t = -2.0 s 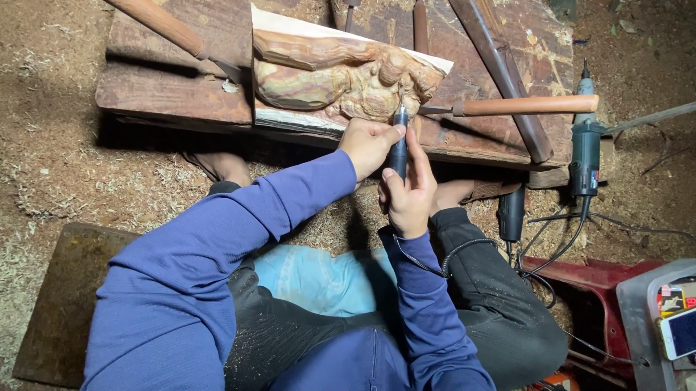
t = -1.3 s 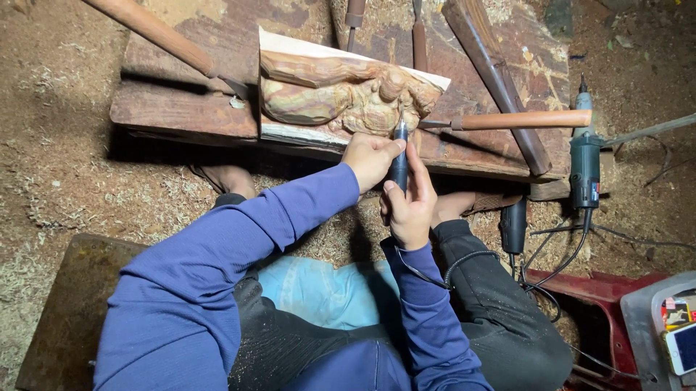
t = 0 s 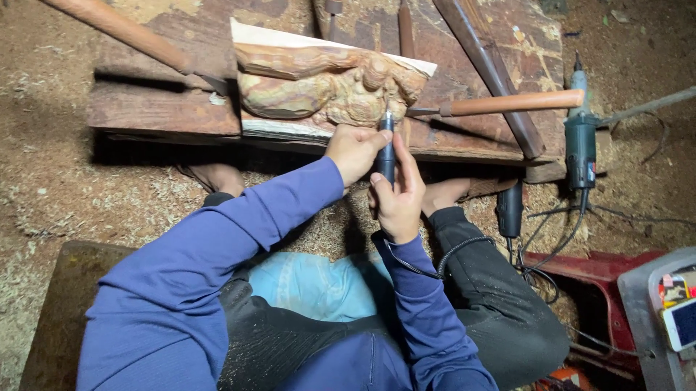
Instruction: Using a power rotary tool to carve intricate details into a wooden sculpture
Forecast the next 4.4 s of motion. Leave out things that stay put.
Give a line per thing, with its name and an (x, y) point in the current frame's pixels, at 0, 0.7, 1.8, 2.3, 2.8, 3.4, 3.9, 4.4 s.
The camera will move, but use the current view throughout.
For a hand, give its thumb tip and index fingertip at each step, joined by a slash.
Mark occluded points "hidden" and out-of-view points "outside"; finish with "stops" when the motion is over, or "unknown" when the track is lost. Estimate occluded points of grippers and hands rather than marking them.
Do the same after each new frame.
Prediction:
black handheld rotary carving tool: (385, 159) (393, 169) (375, 157) (379, 148) (385, 153) (383, 177) (379, 173) (375, 153)
left hand: (391, 139)/(392, 143) (384, 146)/(396, 144) (371, 130)/(372, 134) (383, 123)/(384, 127) (385, 126)/(389, 129) (389, 156)/(391, 157) (383, 153)/(384, 152) (376, 129)/(377, 136)
right hand: (376, 173)/(401, 132) (383, 196)/(410, 155) (368, 174)/(384, 129) (371, 166)/(391, 121) (375, 172)/(400, 126) (375, 193)/(400, 156) (371, 189)/(394, 148) (368, 170)/(387, 128)

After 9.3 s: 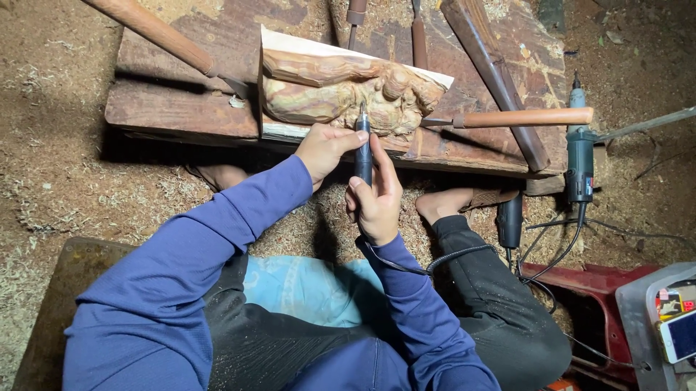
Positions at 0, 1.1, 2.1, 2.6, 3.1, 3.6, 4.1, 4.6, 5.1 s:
black handheld rotary carving tool: (363, 160) (362, 160) (360, 162) (360, 159) (357, 165) (361, 184) (378, 170) (376, 163) (372, 158)
left hand: (365, 136)/(367, 143) (366, 136)/(366, 142) (363, 138)/(363, 142) (360, 135)/(359, 140) (360, 143)/(361, 148) (361, 162)/(365, 162) (378, 146)/(379, 147) (373, 137)/(375, 140) (367, 128)/(370, 132)
right hand: (355, 177)/(377, 136) (355, 177)/(376, 136) (351, 178)/(373, 137) (351, 176)/(374, 136) (349, 183)/(372, 142) (351, 202)/(376, 161) (371, 190)/(392, 144) (370, 184)/(388, 137) (366, 177)/(384, 131)

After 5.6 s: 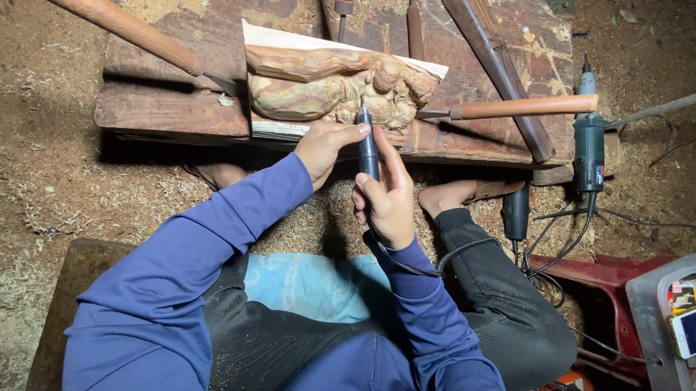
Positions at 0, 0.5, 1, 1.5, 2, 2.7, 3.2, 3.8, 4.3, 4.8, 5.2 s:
black handheld rotary carving tool: (368, 156) (390, 160) (388, 160) (387, 162) (369, 155) (368, 170) (366, 164) stops
left hand: (363, 127)/(366, 131) (391, 134)/(393, 136) (388, 134)/(390, 138) (387, 135)/(390, 139) (366, 129)/(368, 134) (371, 144)/(371, 147) (367, 140)/(367, 141) (364, 134)/(365, 138) (369, 143)/(369, 145) (371, 146)/(371, 149) (370, 136)/(371, 140)
right hand: (361, 176)/(380, 128) (381, 181)/(406, 137) (382, 181)/(406, 137) (382, 181)/(405, 138) (364, 176)/(382, 128) (360, 190)/(381, 143) (359, 183)/(380, 138) (360, 182)/(380, 135) (362, 188)/(383, 143) (361, 187)/(383, 142) (362, 180)/(384, 136)

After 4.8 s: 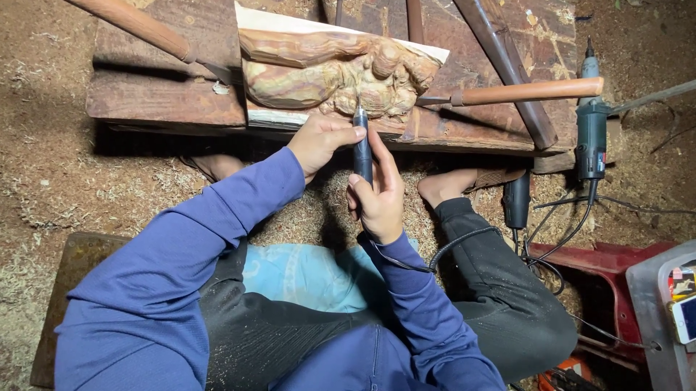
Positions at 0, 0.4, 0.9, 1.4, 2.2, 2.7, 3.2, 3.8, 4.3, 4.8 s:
left hand: (363, 135)/(363, 138) (362, 126)/(364, 130) (360, 135)/(361, 140) (357, 133)/(360, 139) (362, 142)/(362, 150) (361, 143)/(361, 152) (364, 149)/(362, 158) stops
right hand: (354, 177)/(376, 131) (355, 169)/(376, 124) (351, 177)/(373, 134) (350, 175)/(373, 133) (349, 181)/(372, 138) (350, 183)/(373, 144) (353, 184)/(375, 146) (352, 180)/(373, 144) (356, 181)/(380, 147) (358, 181)/(378, 148)

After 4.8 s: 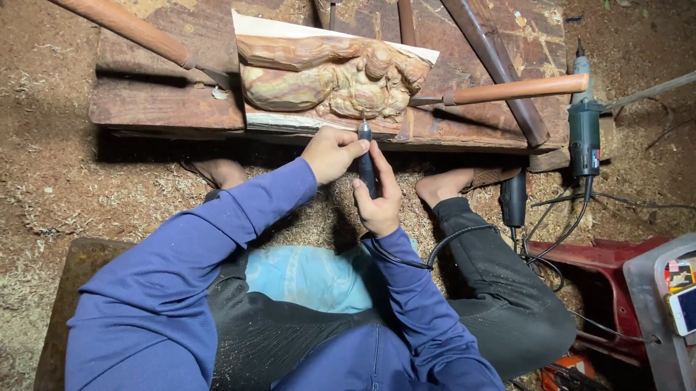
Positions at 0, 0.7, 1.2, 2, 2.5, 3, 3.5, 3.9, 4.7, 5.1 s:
black handheld rotary carving tool: (365, 166) (371, 165) (366, 167) (385, 147) stops
left hand: (363, 147)/(361, 157) (372, 146)/(370, 154) (366, 148)/(365, 156) (390, 126)/(389, 132) (392, 127)/(391, 134) (391, 128)/(390, 135) (391, 127)/(390, 135) (392, 128)/(389, 134) (389, 122)/(388, 127) (389, 121)/(387, 125)
right hand: (357, 181)/(375, 147) (359, 178)/(383, 145) (357, 181)/(378, 149) (376, 164)/(403, 120) stops

